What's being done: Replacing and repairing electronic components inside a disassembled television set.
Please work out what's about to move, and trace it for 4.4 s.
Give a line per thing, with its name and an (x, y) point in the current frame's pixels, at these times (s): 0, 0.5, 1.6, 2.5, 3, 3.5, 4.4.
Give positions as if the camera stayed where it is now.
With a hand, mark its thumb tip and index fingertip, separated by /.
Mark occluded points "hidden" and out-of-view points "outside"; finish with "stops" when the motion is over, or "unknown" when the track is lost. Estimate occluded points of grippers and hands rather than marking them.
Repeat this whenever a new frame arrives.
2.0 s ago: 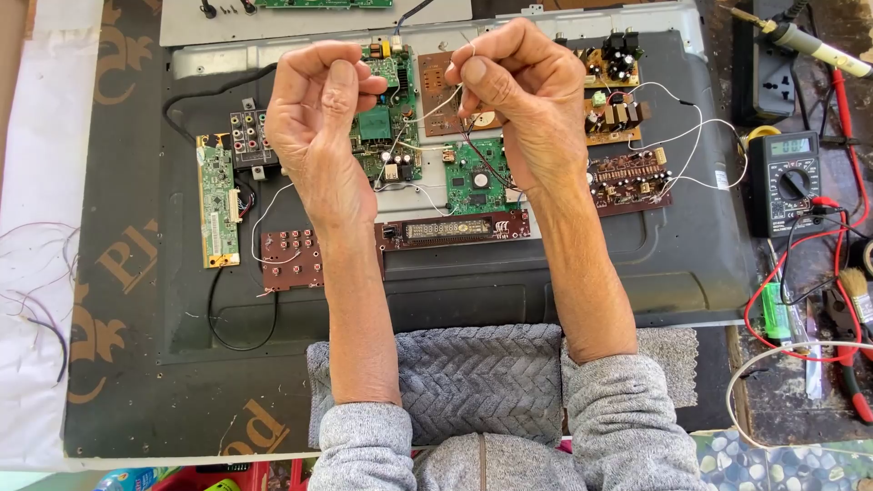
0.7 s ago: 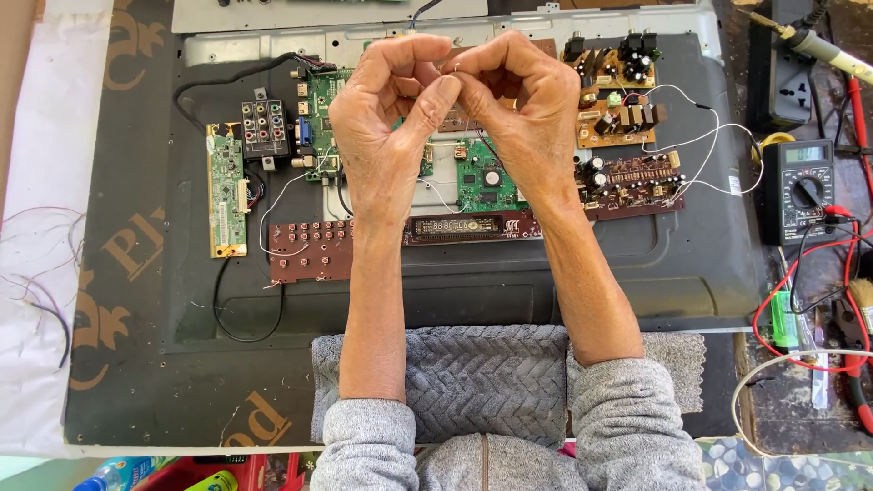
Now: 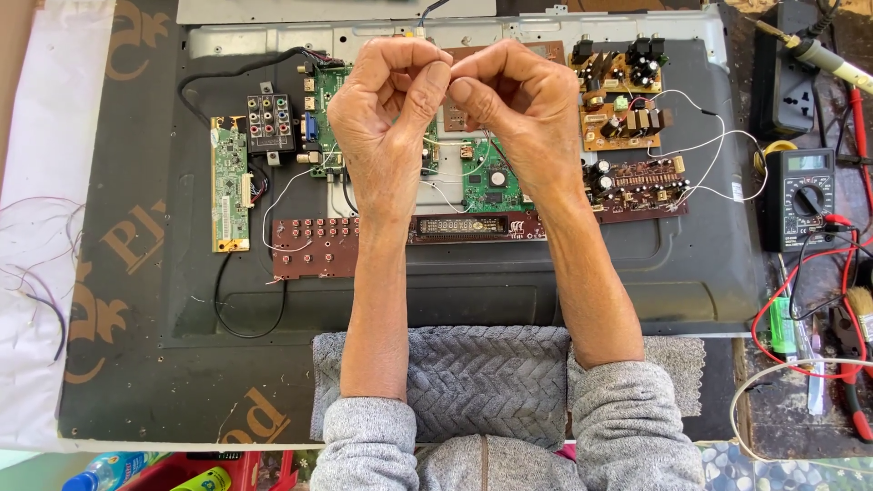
thin white wire: (486, 142) (475, 149) (485, 131) (480, 127) (474, 128) (470, 106) (468, 138)
left hand: (449, 75)/(440, 62) (449, 80)/(439, 69) (498, 116)/(478, 104) (481, 111)/(467, 109) (480, 114)/(470, 106) (465, 102)/(463, 96) (466, 97)/(459, 77)
right hand: (449, 95)/(456, 80) (441, 116)/(452, 100) (465, 81)/(479, 70) (468, 96)/(468, 81) (490, 76)/(486, 65) (485, 77)/(478, 67) (459, 106)/(474, 96)

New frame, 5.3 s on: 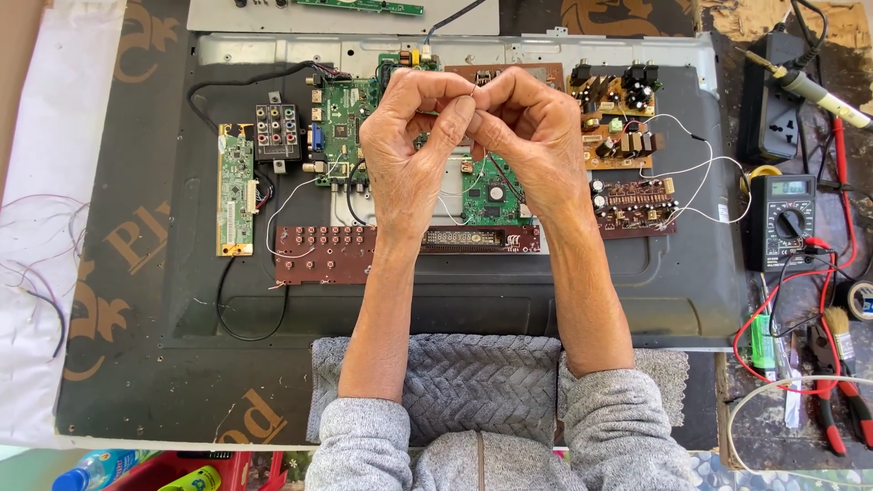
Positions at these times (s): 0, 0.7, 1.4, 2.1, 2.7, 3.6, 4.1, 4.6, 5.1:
thin white wire: (482, 166) (466, 154) (476, 183) stops
left hand: (471, 110)/(470, 101) (464, 108)/(463, 100) (486, 136)/(478, 128) (474, 125)/(468, 119) (494, 131)/(484, 120) stops
right hand: (462, 122)/(475, 114) (465, 128)/(475, 109) (485, 121)/(482, 113) (491, 119)/(484, 78) (487, 118)/(496, 112) (486, 111)/(501, 107) (485, 111)/(492, 103) stops

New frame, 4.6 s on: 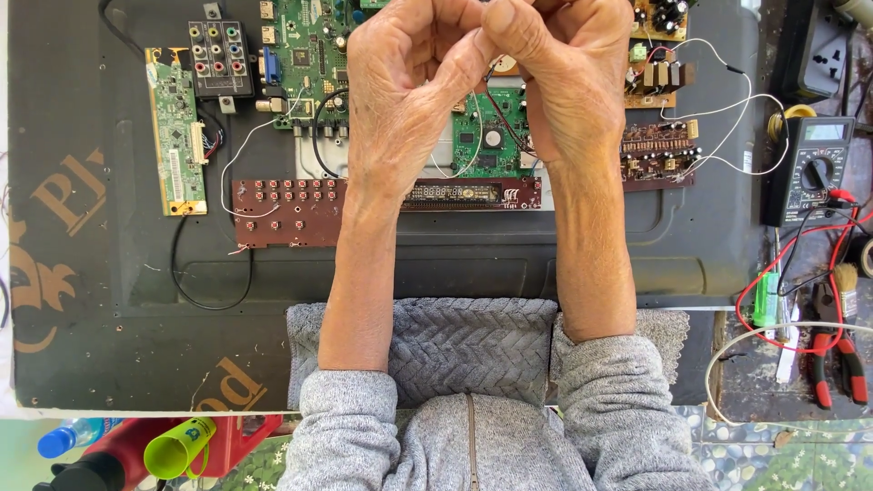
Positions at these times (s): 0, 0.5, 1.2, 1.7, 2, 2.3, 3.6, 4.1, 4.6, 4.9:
thin white wire: (482, 127) (482, 127) (479, 132) (481, 132) (481, 128) (485, 127) (478, 95) (457, 113) (465, 98) (469, 83)
left hand: (505, 44)/(491, 27) (504, 46)/(492, 35) (503, 47)/(490, 30) (498, 53)/(489, 39) (490, 44)/(484, 21) (489, 43)/(487, 27) (465, 32)/(458, 23) (450, 16)/outside outside outside
right hand: (495, 23)/(501, 10) (498, 27)/(503, 15) (488, 22)/(493, 11) (504, 22)/(515, 13) (511, 7)/(527, 1) (512, 11)/outside (509, 14)/(496, 4) (452, 38)/(458, 18) (438, 40)/(452, 29) (440, 40)/(454, 27)

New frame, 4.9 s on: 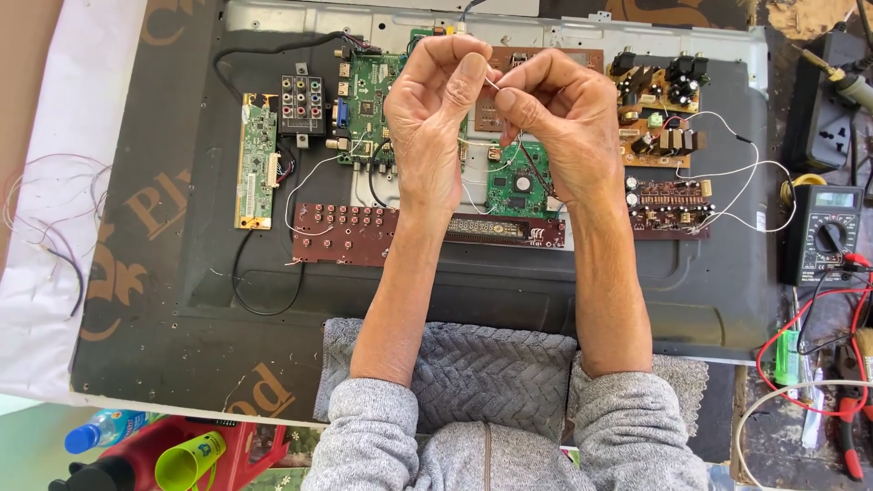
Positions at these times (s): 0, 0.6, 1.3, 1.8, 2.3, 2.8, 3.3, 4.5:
thin white wire: (518, 136) (512, 136) (503, 148) (499, 156) (509, 150) stops
left hand: (485, 69)/(479, 54) (501, 76)/(487, 56) (491, 69)/(480, 67) (480, 69)/(474, 63) (458, 71)/(456, 65) (448, 75)/(462, 62) (439, 67)/(428, 35) (463, 72)/(458, 54)
right hand: (497, 103)/(508, 94) (491, 92)/(510, 92) (483, 97)/(495, 98) (477, 100)/(495, 101) (488, 95)/(499, 89) stops

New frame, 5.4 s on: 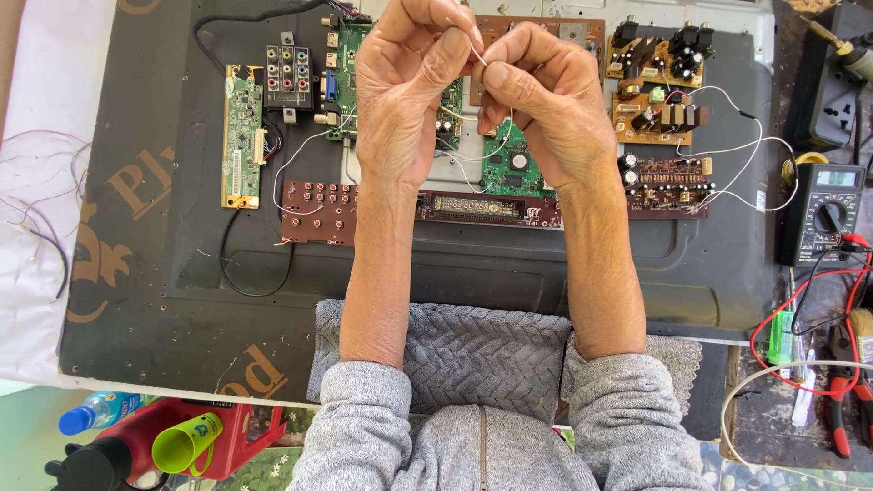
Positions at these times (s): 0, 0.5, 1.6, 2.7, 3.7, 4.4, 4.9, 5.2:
thin white wire: (509, 132) (511, 121) (512, 130) (431, 207) (431, 188) (432, 173) (425, 212) (435, 225)
left hand: (469, 49)/(460, 36) (459, 35)/(451, 23) (330, 78)/(336, 54) (146, 152)/(165, 92) (311, 173)/(316, 155) (291, 178)/(295, 162) (270, 180)/(273, 165) (271, 182)/(271, 168)
right hand: (490, 75)/(494, 72) (490, 71)/(497, 60) (483, 77)/(491, 62) (432, 172)/(431, 166) (437, 143)/(438, 137) (444, 127)/(445, 117) (435, 172)/(435, 165) (440, 190)/(438, 184)

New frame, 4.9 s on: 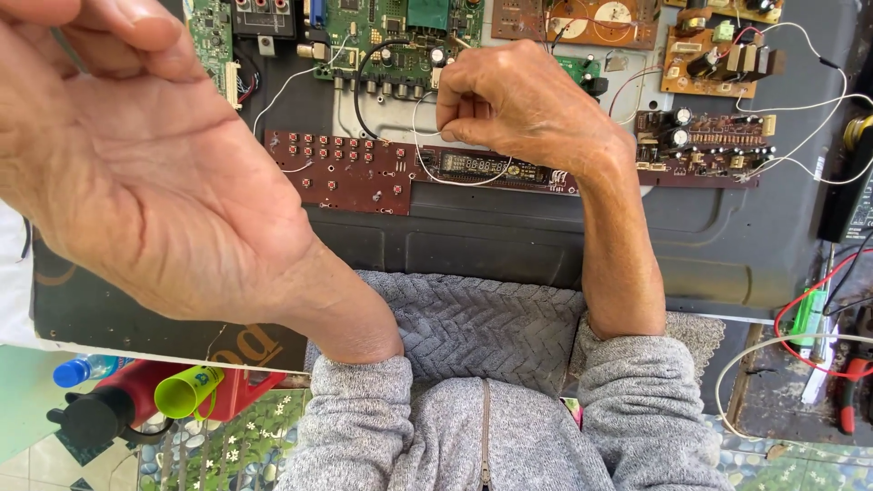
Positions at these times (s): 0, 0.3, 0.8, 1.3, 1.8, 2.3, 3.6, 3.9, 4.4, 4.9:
thin white wire: (439, 180) (449, 193) (444, 201) (442, 201) (440, 202) (436, 199) (554, 130) (534, 180) (585, 127) (600, 125)
left hand: (254, 134)/(255, 115) (255, 136)/(253, 118) (255, 139)/(252, 123) (255, 138)/(253, 126) (258, 135)/(254, 124) (241, 76)/(231, 53) (577, 53)/outside (569, 35)/(561, 34) (565, 29)/(555, 5) (572, 34)/(552, 1)
right hand: (453, 131)/(454, 124) (457, 151)/(455, 144) (448, 162)/(452, 154) (448, 167)/(455, 158) (442, 163)/(451, 155) (448, 143)/(454, 142) (533, 51)/(539, 41) (520, 57)/(533, 57) (576, 55)/(579, 26) (590, 47)/(600, 21)

